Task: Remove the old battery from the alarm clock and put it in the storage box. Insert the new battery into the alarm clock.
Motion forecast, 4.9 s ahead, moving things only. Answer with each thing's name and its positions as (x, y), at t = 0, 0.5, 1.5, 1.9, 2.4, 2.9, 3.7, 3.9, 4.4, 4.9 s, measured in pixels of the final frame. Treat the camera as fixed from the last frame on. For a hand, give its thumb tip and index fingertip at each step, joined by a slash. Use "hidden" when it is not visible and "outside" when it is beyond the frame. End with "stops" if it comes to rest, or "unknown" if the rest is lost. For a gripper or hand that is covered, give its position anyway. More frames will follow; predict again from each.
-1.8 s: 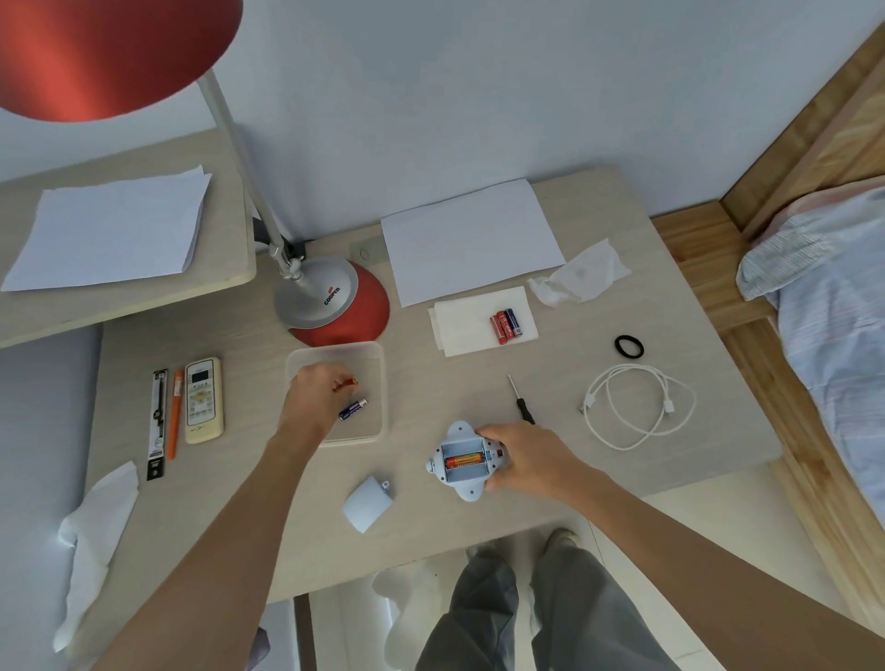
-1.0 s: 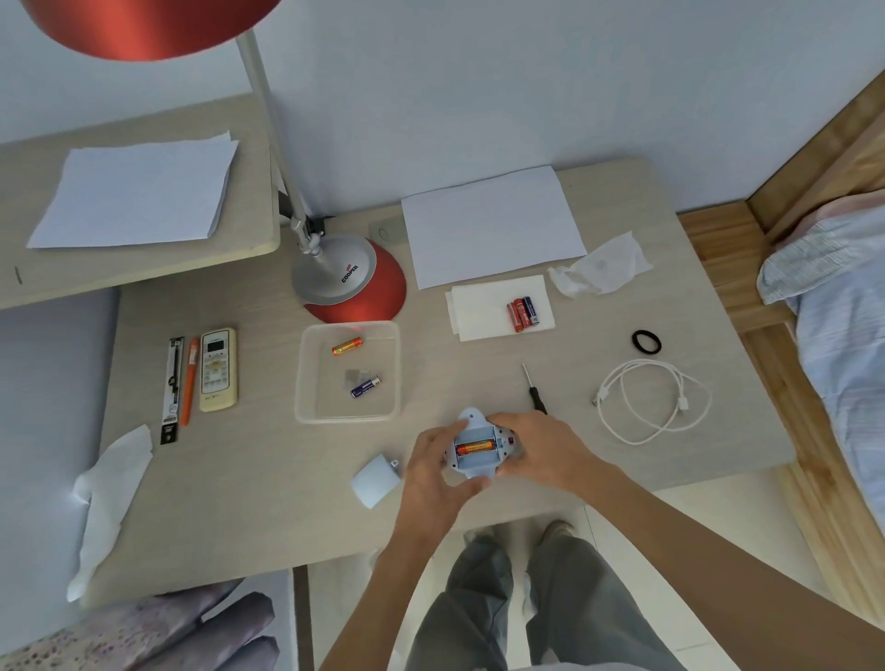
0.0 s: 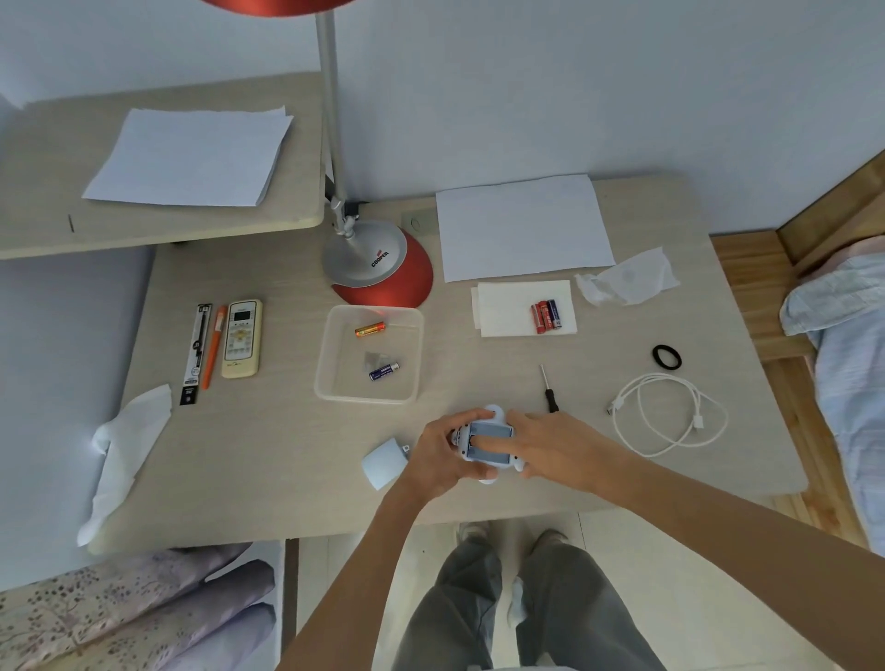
orange battery: hidden hidden (486, 442) (485, 445) (472, 411) (389, 341) (388, 334) stops
left hand: (495, 469)/(491, 413) (493, 473)/(489, 417) (481, 457)/(480, 431) (484, 449)/(483, 433) (467, 413)/(466, 403) (388, 348)/(387, 335) (406, 347)/(408, 332) (463, 326)/(466, 305) (536, 341)/(524, 318) (538, 335)/(526, 322)
right hand: (516, 454)/(500, 422) (519, 460)/(501, 429) (501, 464)/(500, 427) (499, 461)/(499, 435) (507, 473)/(497, 439) (505, 472)/(498, 435) (509, 467)/(501, 435) (510, 468)/(503, 432) (515, 466)/(509, 432) (520, 465)/(509, 431)

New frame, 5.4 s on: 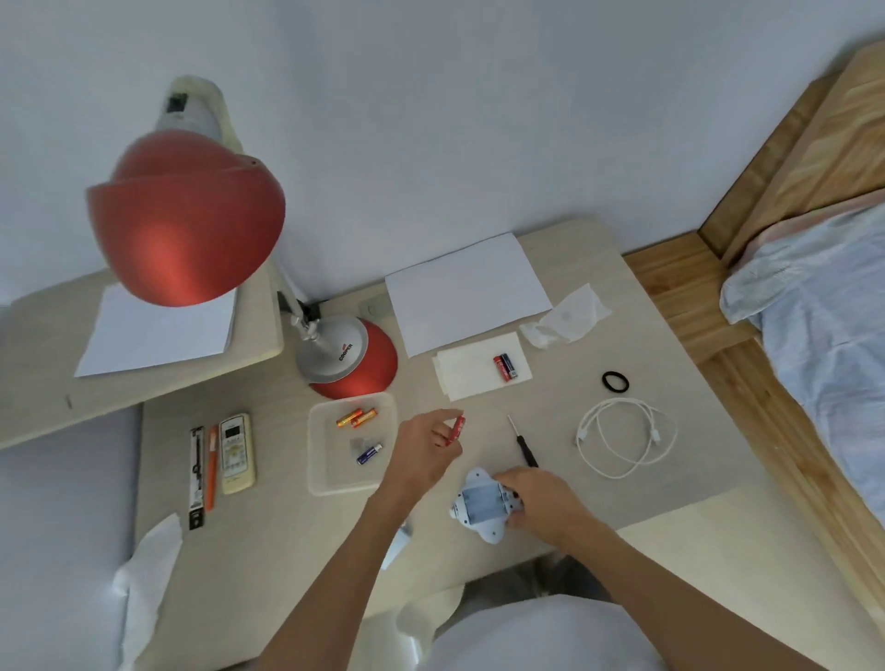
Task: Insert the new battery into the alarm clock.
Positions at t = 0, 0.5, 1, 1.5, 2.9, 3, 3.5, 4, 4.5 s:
red battery: (456, 429) (456, 504) (473, 495) (487, 499) stops
left hand: (452, 446)/(461, 414) (451, 503)/(454, 508) (475, 499)/(473, 493) (497, 501)/(489, 498) (501, 495)/(478, 489) (501, 496)/(479, 490) (507, 532)/(474, 482) (504, 535)/(478, 489) (504, 536)/(476, 492)
right hand: (504, 506)/(496, 479) (509, 521)/(497, 487) (508, 519)/(503, 493) (503, 517)/(498, 487) (510, 523)/(499, 488) (510, 523)/(498, 490) (509, 524)/(500, 494) (522, 462)/(511, 437) (518, 377)/(501, 361)

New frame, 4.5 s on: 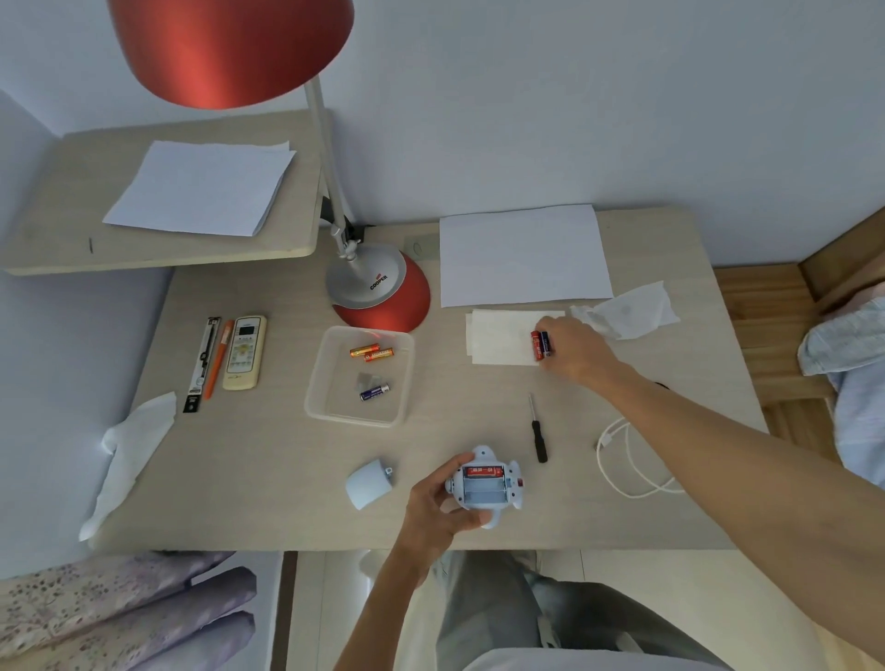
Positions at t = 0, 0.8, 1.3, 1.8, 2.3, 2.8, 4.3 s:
dark blue battery: (545, 344) (543, 407) (499, 487) (482, 498) stops
left hand: (490, 515)/(474, 462) (490, 514)/(476, 461) (490, 518)/(476, 461) (490, 515)/(474, 460) (491, 514)/(474, 461) (491, 516)/(475, 462) (543, 359)/(544, 326)
right hand: (552, 359)/(539, 338) (537, 432)/(539, 395) (506, 484)/(496, 473) (490, 503)/(488, 488) (492, 494)/(491, 488) (488, 493)/(493, 487) (501, 510)/(497, 472)

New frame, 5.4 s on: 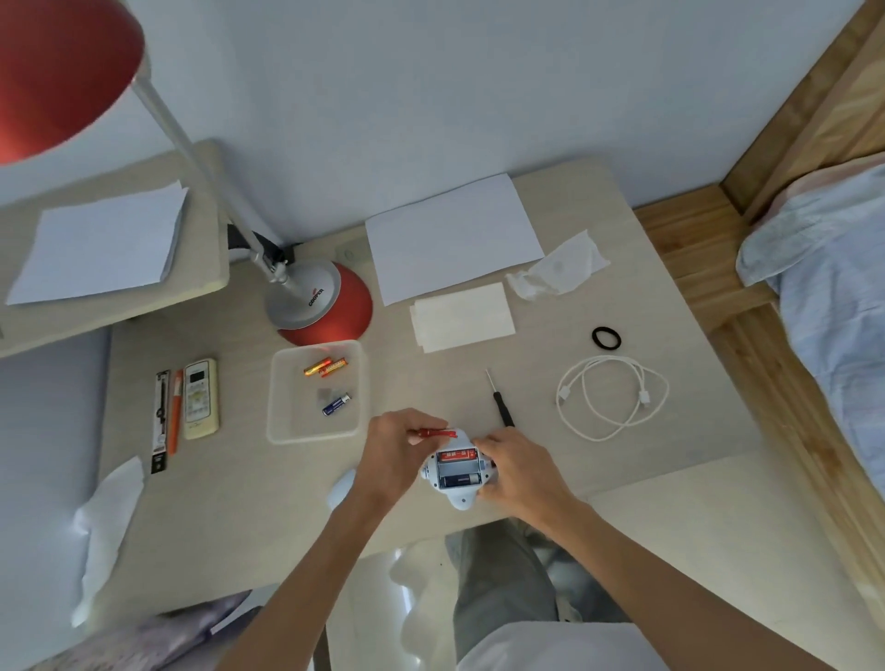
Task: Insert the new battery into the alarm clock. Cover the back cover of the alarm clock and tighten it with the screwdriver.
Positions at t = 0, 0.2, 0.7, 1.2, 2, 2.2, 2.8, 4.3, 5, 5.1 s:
light blue back cover: (342, 488) (342, 488) (342, 488) (342, 488) (342, 488) (342, 488) (354, 497) (451, 466) (457, 468) (458, 469)
red battery: (436, 433) (438, 455) (458, 468) (463, 468) (464, 467) (463, 468) (458, 470) hidden hidden hidden
left hand: (437, 440)/(444, 428) (445, 459)/(448, 450) (470, 467)/(468, 456) (455, 467)/(435, 429) (462, 461)/(441, 443) (461, 461)/(439, 443) (373, 513)/(344, 480) (465, 492)/(452, 445) (472, 494)/(458, 440) (472, 494)/(457, 442)
right hand: (479, 483)/(474, 451) (479, 483)/(476, 456) (482, 482)/(477, 456) (480, 483)/(478, 452) (480, 480)/(478, 457) (479, 482)/(478, 455) (480, 480)/(479, 453) (468, 482)/(472, 448) (477, 501)/(476, 463) (472, 502)/(467, 463)

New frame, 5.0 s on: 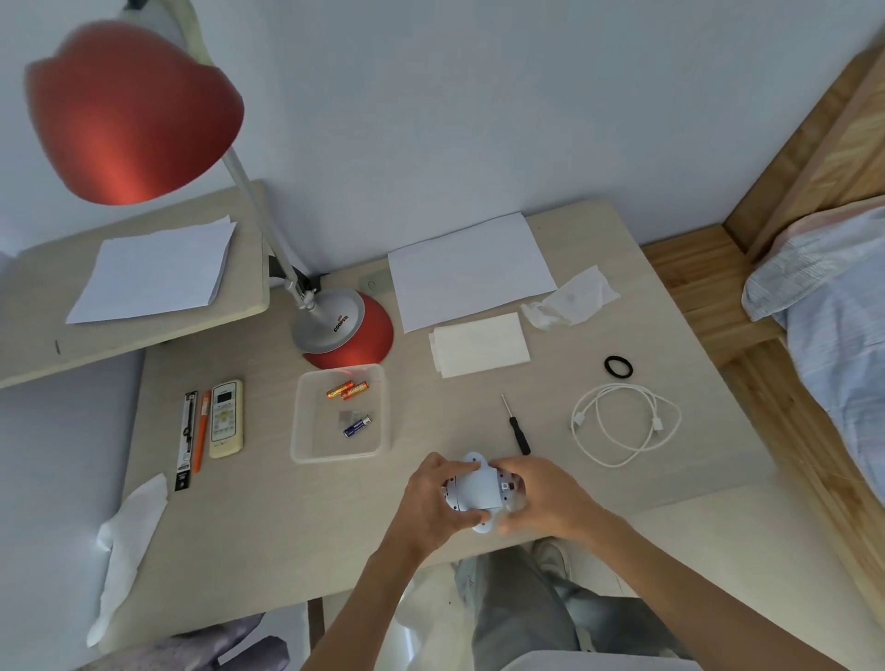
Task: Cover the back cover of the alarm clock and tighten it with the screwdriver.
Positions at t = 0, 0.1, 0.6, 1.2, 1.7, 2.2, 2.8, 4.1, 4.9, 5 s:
black-handled screwdriver: (514, 425) (514, 425) (514, 425) (514, 425) (513, 420) (512, 416) (526, 431) (521, 462) stops
left hand: (489, 518)/(475, 464) (489, 518)/(474, 466) (493, 515)/(474, 464) (494, 516)/(475, 466) (499, 515)/(471, 466) (500, 512)/(470, 466) (501, 506)/(467, 462) stops
right hand: (495, 524)/(493, 486) (490, 523)/(484, 485) (484, 480)/(487, 481) (490, 469)/(498, 466) (518, 421)/(531, 422) (518, 415)/(528, 428) (526, 437)/(523, 435) (513, 462)/(528, 460) (511, 457)/(528, 458) (518, 455)/(522, 459)

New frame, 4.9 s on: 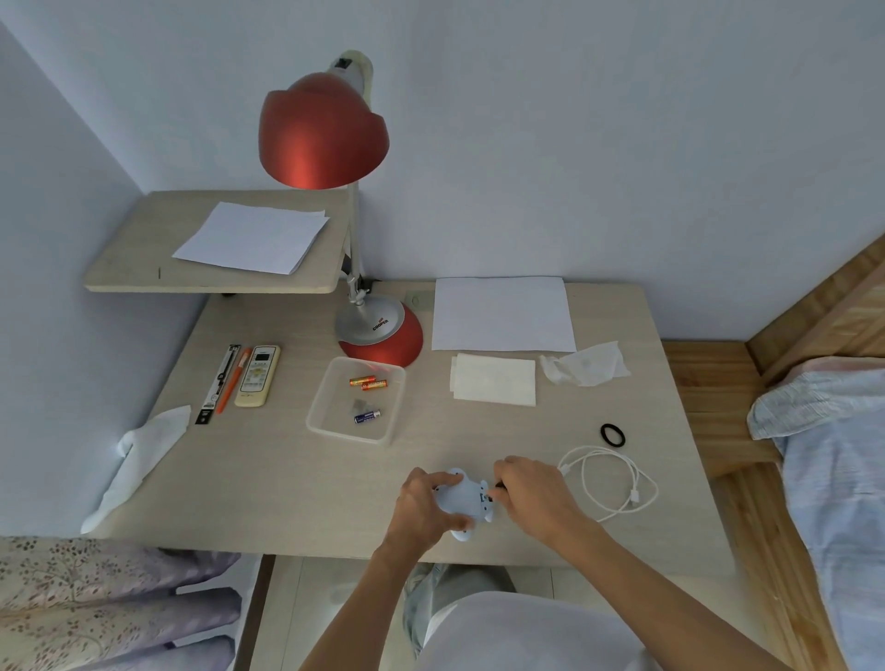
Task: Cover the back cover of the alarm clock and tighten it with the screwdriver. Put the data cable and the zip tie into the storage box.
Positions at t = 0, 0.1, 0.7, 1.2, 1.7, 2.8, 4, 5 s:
black-handled screwdriver: (499, 486) (498, 484) (495, 479) (497, 481) hidden (505, 471) (512, 452) (536, 470)
left hand: (470, 524)/(454, 478) (472, 522)/(454, 476) (472, 522)/(455, 474) (472, 521)/(454, 473) (472, 522)/(453, 474) (471, 522)/(452, 475) (463, 527)/(452, 478) (585, 416)/(581, 377)
right hand: (495, 481)/(509, 487) (502, 482)/(504, 486) (503, 481)/(502, 483) (497, 478)/(504, 480) (497, 473)/(509, 483) (507, 467)/(509, 472) (510, 462)/(515, 472) (675, 454)/(705, 426)

